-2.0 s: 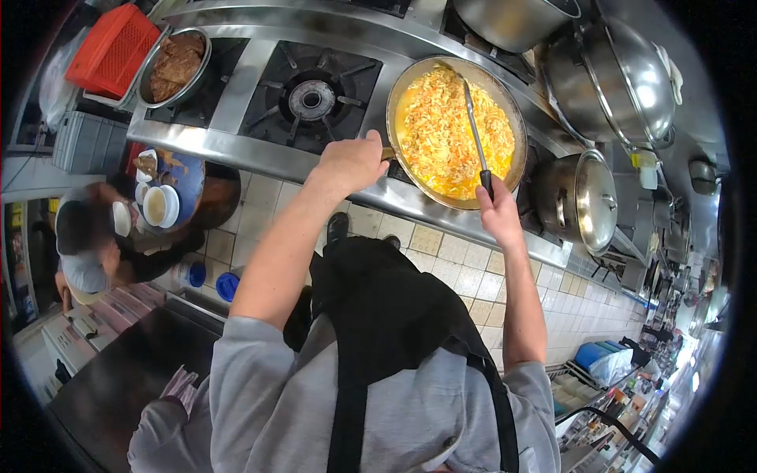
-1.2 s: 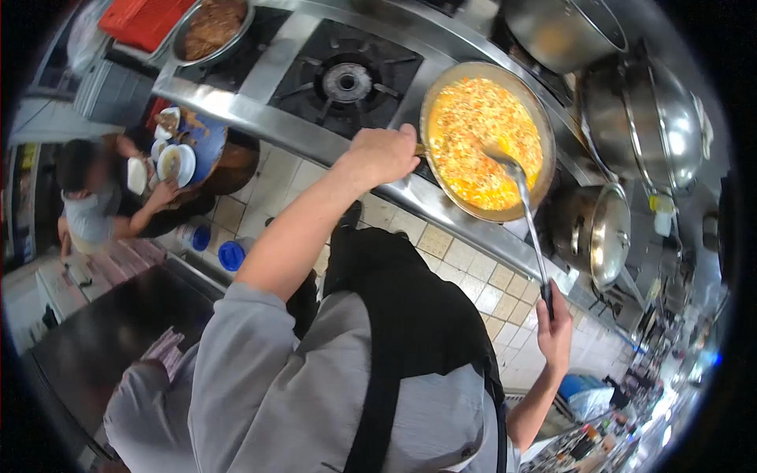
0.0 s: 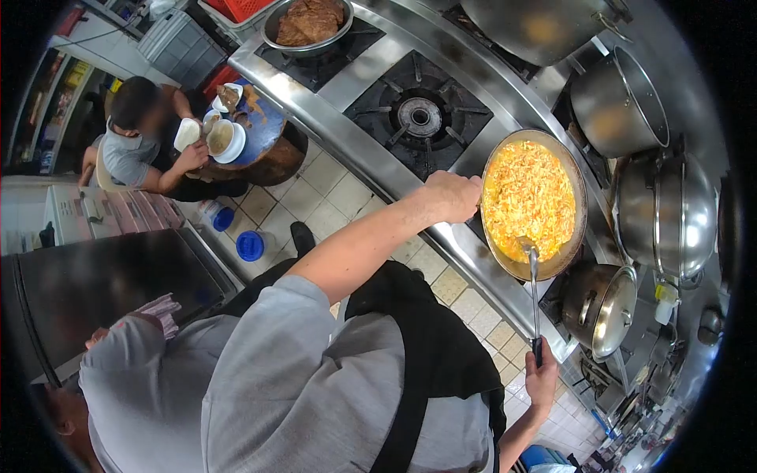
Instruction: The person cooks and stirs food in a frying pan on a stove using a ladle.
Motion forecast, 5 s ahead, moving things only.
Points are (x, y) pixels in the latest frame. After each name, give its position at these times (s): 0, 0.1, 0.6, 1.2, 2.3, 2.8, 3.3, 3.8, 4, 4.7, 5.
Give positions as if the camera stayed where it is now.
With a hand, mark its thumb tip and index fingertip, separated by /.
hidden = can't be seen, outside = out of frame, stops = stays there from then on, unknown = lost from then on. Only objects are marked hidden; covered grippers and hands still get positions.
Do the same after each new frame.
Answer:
large frying pan of egg mixture: (532, 206) (531, 206) (544, 214) stops
long metal ladle with black grip: (535, 297) (534, 298) (542, 304) (521, 291) (547, 257) (563, 275) (553, 267) (560, 272) (558, 278) (556, 308) (556, 269)
left hand: (474, 209)/(465, 191) (474, 210)/(464, 192) (480, 228)/(468, 211) (476, 225)/(468, 209) (474, 219)/(462, 201) stops
right hand: (531, 355)/(541, 338) (529, 355)/(541, 338) (538, 369)/(551, 351) (518, 351)/(527, 337) (534, 316)/(526, 311) (542, 316)/(543, 315) (538, 303)/(528, 299) (531, 332)/(535, 329) (531, 349)/(538, 342) (538, 383)/(552, 367) (543, 336)/(555, 323)

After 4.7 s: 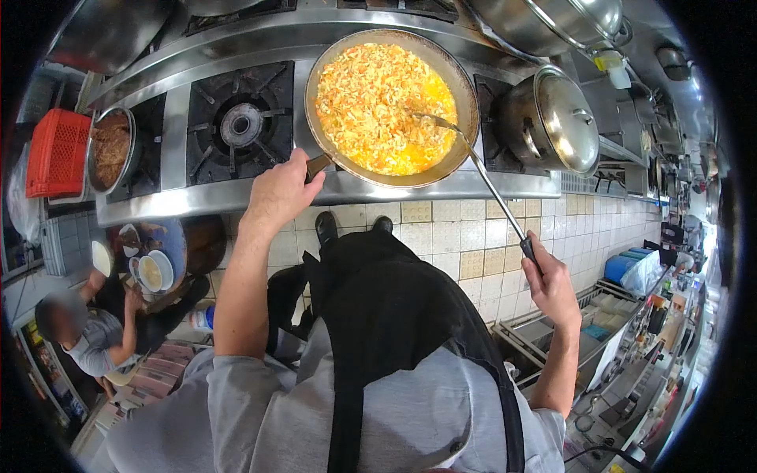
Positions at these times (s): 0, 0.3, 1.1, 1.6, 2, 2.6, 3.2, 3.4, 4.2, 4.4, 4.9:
large frying pan of egg mixture: (392, 108) (391, 108) (400, 108) (406, 110) (394, 104) (395, 104) (409, 108) stops
long metal ladle with black grip: (485, 177) (451, 142) (467, 142) (488, 153) (456, 128) (444, 85) (481, 107) (480, 117) (428, 152) (470, 169) (486, 173)
left hand: (320, 175)/(299, 169) (318, 177)/(300, 168) (321, 177)/(303, 168) (318, 168)/(303, 156) (312, 161)/(295, 149) (318, 167)/(299, 159) (318, 163)/(300, 153) (317, 162)/(299, 154) (317, 162)/(299, 155) (319, 162)/(300, 155) (319, 161)/(306, 152)
right hand: (527, 263)/(531, 235) (494, 214)/(498, 191) (499, 205)/(501, 185) (527, 222)/(530, 200) (507, 190)/(509, 167) (487, 142)/(487, 117) (506, 158)/(509, 140) (497, 160)/(494, 147) (503, 200)/(492, 170) (538, 224)/(532, 194) (533, 224)/(529, 198)

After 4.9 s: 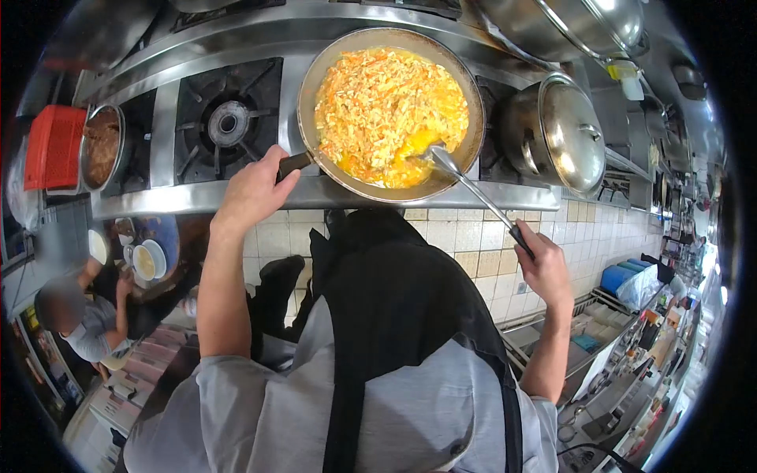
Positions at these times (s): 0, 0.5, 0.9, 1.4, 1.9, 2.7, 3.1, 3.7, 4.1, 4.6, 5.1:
long metal ladle with black grip: (475, 190) (471, 186) (424, 158) (397, 166) (388, 153) (380, 162) (419, 112) (481, 173) (450, 154) (450, 157) (476, 156)
right hand: (521, 249)/(520, 222) (514, 255)/(518, 229) (481, 232)/(482, 202) (435, 242)/(430, 228) (441, 215)/(445, 201) (438, 226)/(443, 215) (453, 179)/(457, 170) (521, 253)/(523, 235) (483, 220)/(485, 212) (490, 224)/(494, 216) (526, 225)/(527, 205)

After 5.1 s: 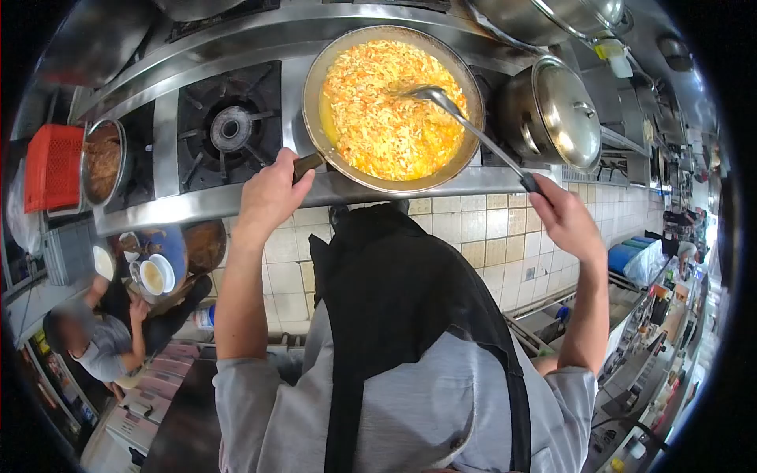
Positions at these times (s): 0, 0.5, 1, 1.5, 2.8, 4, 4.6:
long metal ladle with black grip: (480, 137) (481, 175) (468, 178) (484, 177) (442, 111) (458, 136) (483, 141)
left hand: (309, 173)/(291, 163) (313, 175)/(298, 163) (310, 175)/(295, 165) (310, 173)/(291, 163) (306, 178)/(276, 147) (306, 176)/(289, 162) (305, 176)/(286, 168)
right hand: (535, 199)/(533, 181) (521, 228)/(521, 214) (504, 233)/(506, 215) (529, 248)/(530, 226) (475, 177)/(481, 156) (464, 196)/(461, 192) (497, 213)/(503, 201)

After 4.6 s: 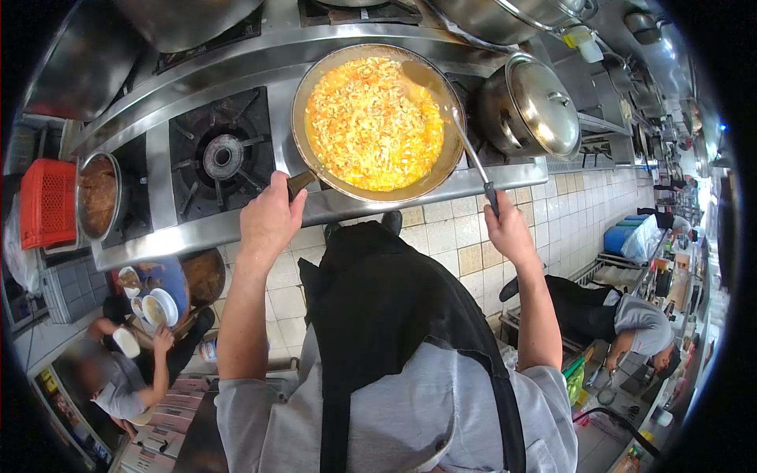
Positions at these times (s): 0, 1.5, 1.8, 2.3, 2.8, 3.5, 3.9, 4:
long metal ladle with black grip: (466, 142) (413, 130) (393, 124) (423, 139) (445, 126) (407, 109) (384, 159) (399, 178)
right hand: (488, 208)/(493, 197) (456, 213)/(461, 195) (444, 188)/(448, 159) (482, 205)/(480, 177) (489, 190)/(486, 177) (436, 166)/(430, 161) (453, 217)/(444, 185) (474, 231)/(464, 199)

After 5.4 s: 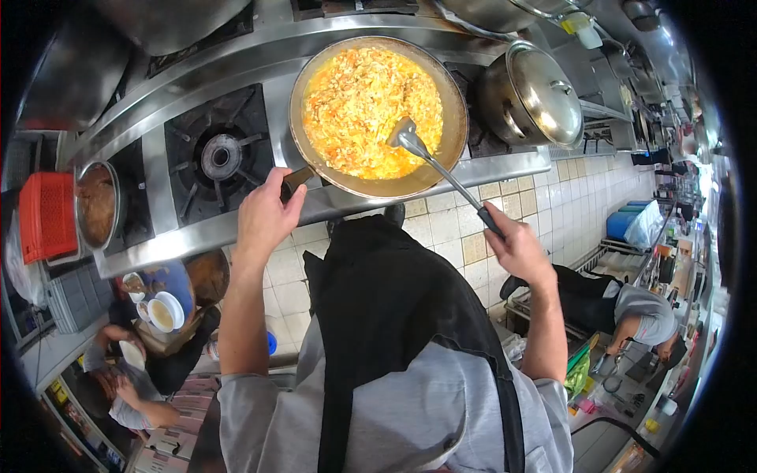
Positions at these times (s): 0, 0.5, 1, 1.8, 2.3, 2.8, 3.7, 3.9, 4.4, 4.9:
large frying pan of egg mixture: (378, 117) (372, 120) (375, 119) (377, 116) (380, 116) (383, 114) (358, 120) (348, 131) (340, 141) (357, 121)
long metal ladle with black grip: (444, 174) (405, 139) (443, 155) (434, 157) (455, 165) (427, 161) (424, 129) (424, 139) (422, 138) (426, 153)
right hand: (490, 235)/(487, 207) (474, 207)/(470, 176) (499, 219)/(495, 190) (480, 213)/(478, 189) (502, 232)/(502, 208) (469, 222)/(469, 200) (469, 206)/(469, 188) (467, 200)/(466, 178) (469, 205)/(467, 189) (460, 220)/(464, 201)

